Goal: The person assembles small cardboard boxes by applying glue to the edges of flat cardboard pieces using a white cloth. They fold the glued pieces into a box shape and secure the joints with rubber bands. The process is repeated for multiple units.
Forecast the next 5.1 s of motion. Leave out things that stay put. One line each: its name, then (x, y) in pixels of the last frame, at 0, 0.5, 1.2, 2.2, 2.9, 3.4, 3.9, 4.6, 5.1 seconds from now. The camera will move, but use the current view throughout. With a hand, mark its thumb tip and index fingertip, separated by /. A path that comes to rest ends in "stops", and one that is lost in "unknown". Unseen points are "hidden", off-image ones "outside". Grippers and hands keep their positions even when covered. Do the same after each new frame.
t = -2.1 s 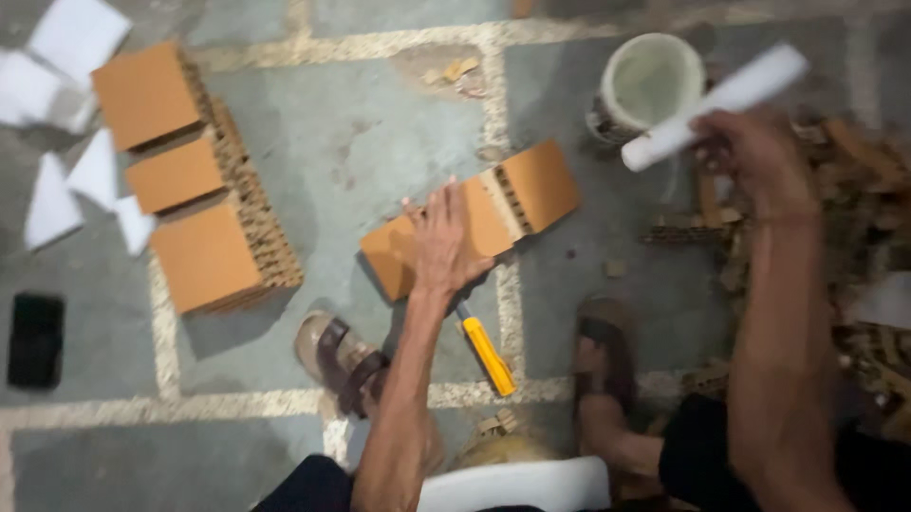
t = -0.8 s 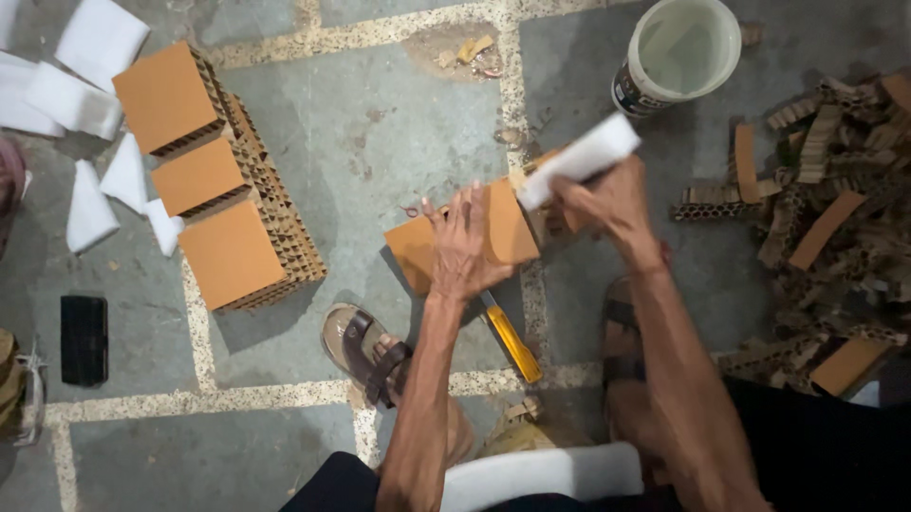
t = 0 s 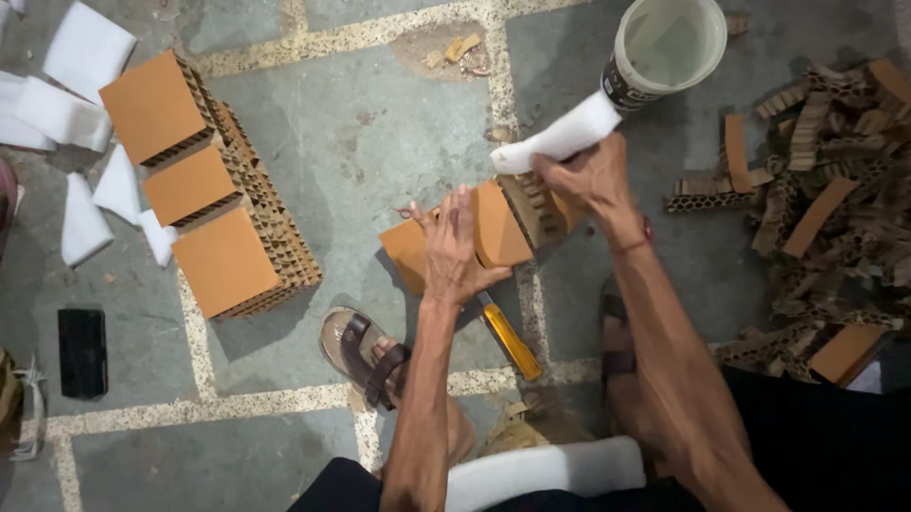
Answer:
white foam glue applicator: (561, 137) (601, 209) (608, 203) (713, 128) outside outside (580, 180) (542, 134) (564, 176)
three-panel brown honeycomb cardboard strip: (488, 222) (491, 217) (482, 216) (454, 213) (494, 219) (495, 216) stops
left hand: (511, 275)/(459, 188) (513, 271)/(458, 185) (512, 259)/(439, 187) (476, 254)/(418, 174) (403, 247)/(362, 247) (430, 263)/(394, 263) (429, 259)/(395, 262) stops
right hand: (537, 161)/(550, 138) (583, 234)/(596, 209) (586, 235)/(596, 209) (672, 150)/(697, 120) (686, 19)/(711, 8) (703, 26)/(717, 25) (554, 200)/(569, 181) (521, 155)/(536, 151) (554, 201)/(561, 185)

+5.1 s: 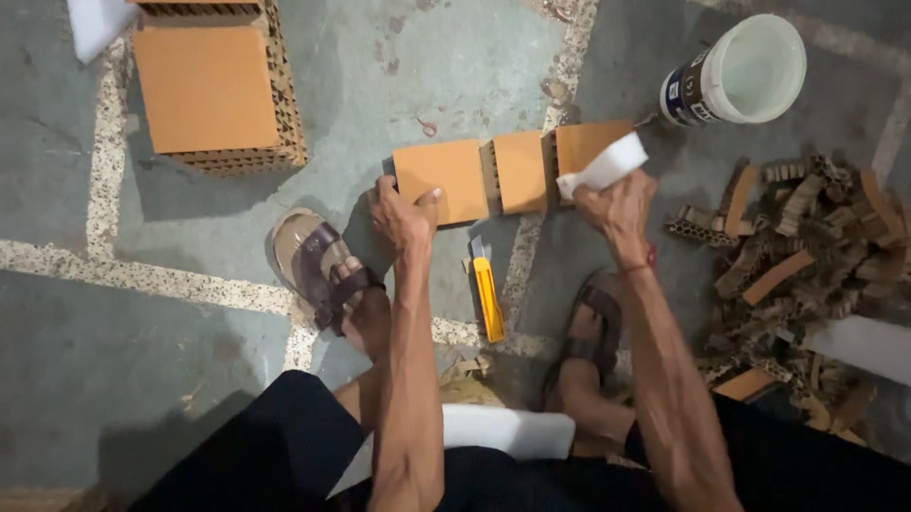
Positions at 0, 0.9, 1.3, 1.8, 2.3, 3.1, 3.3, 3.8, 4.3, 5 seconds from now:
white foam glue applicator: (605, 165) (507, 213) (503, 131) (505, 186) (509, 107) (491, 115) (502, 171) (590, 204) (691, 204) (698, 167)
three-panel brown honeycomb cardboard strip: (520, 172) (530, 163) (531, 168) (529, 160) (529, 168) (531, 165) (531, 161) (521, 157) (535, 160) outside
left hand: (436, 194)/(397, 184) (439, 196)/(408, 188) (432, 203)/(405, 187) (437, 197)/(403, 186) (436, 197)/(402, 189) (441, 194)/(403, 186) (439, 194)/(409, 186) (438, 197)/(405, 204) (458, 176)/(430, 169) outside
right hand: (585, 185)/(595, 172) (478, 207)/(487, 205) (483, 143)/(503, 153) (486, 203)/(499, 191) (490, 134)/(497, 132) (475, 140)/(481, 138) (487, 193)/(493, 178) (550, 214)/(550, 211) (647, 181)/(640, 182) (674, 168)/(672, 172)

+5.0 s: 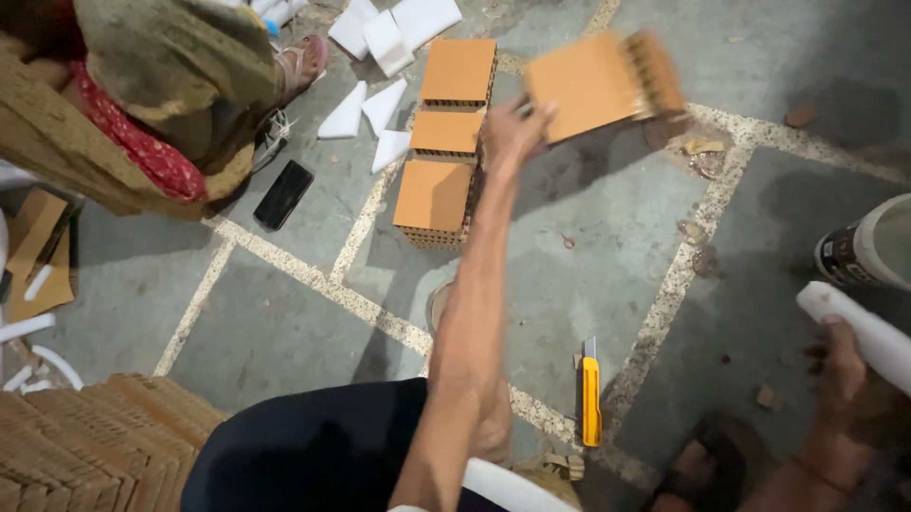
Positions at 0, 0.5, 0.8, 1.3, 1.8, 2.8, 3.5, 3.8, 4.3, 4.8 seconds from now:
white foam glue applicator: (863, 333) (904, 366) outside outside outside (817, 292) (712, 266) (722, 272) (723, 289) (736, 263)
three-panel brown honeycomb cardboard strip: (619, 81) (615, 118) stops
three-panel brown honeycomb cardboard strip: (447, 131) (459, 117) (468, 92) (684, 266) (629, 274) (629, 234) (631, 243) (630, 247) (611, 244) (619, 253)
left hand: (557, 103)/(534, 91) (484, 200)/(415, 177) (478, 196)/(411, 153) (614, 330)/(636, 228) (586, 323)/(559, 233) (584, 268)/(589, 261) (624, 287)/(619, 278) (579, 257)/(606, 257) (574, 257)/(602, 252) (585, 268)/(618, 260)
right hand: (829, 326)/(830, 332) (840, 321)/(857, 319) outside outside outside (790, 282)/(786, 287) (671, 267)/(686, 258) (674, 276)/(697, 261) (669, 289)/(696, 282) (688, 280)/(716, 262)

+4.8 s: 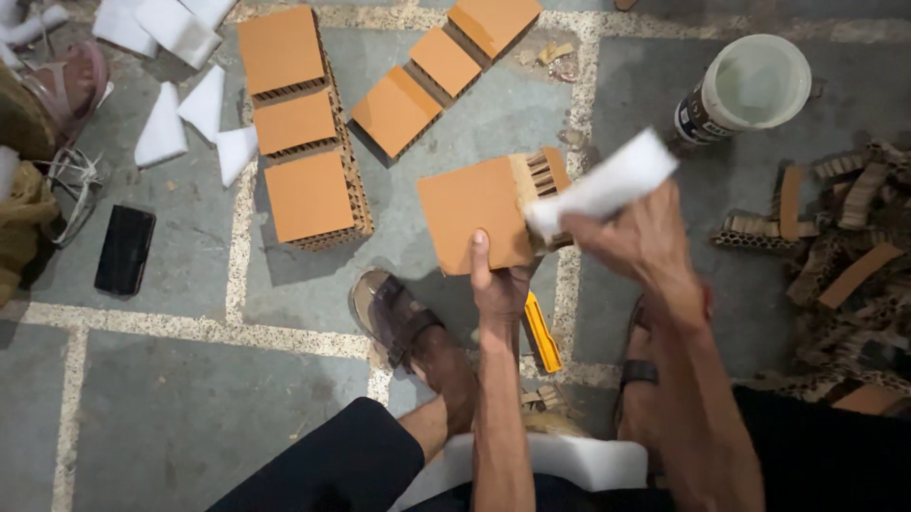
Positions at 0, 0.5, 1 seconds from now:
white foam glue applicator: (604, 183) (621, 132) (620, 121)
three-panel brown honeycomb cardboard strip: (501, 208) (512, 220) (514, 225)
right hand: (569, 217)/(586, 188) (581, 161)/(593, 143) (587, 156)/(591, 136)

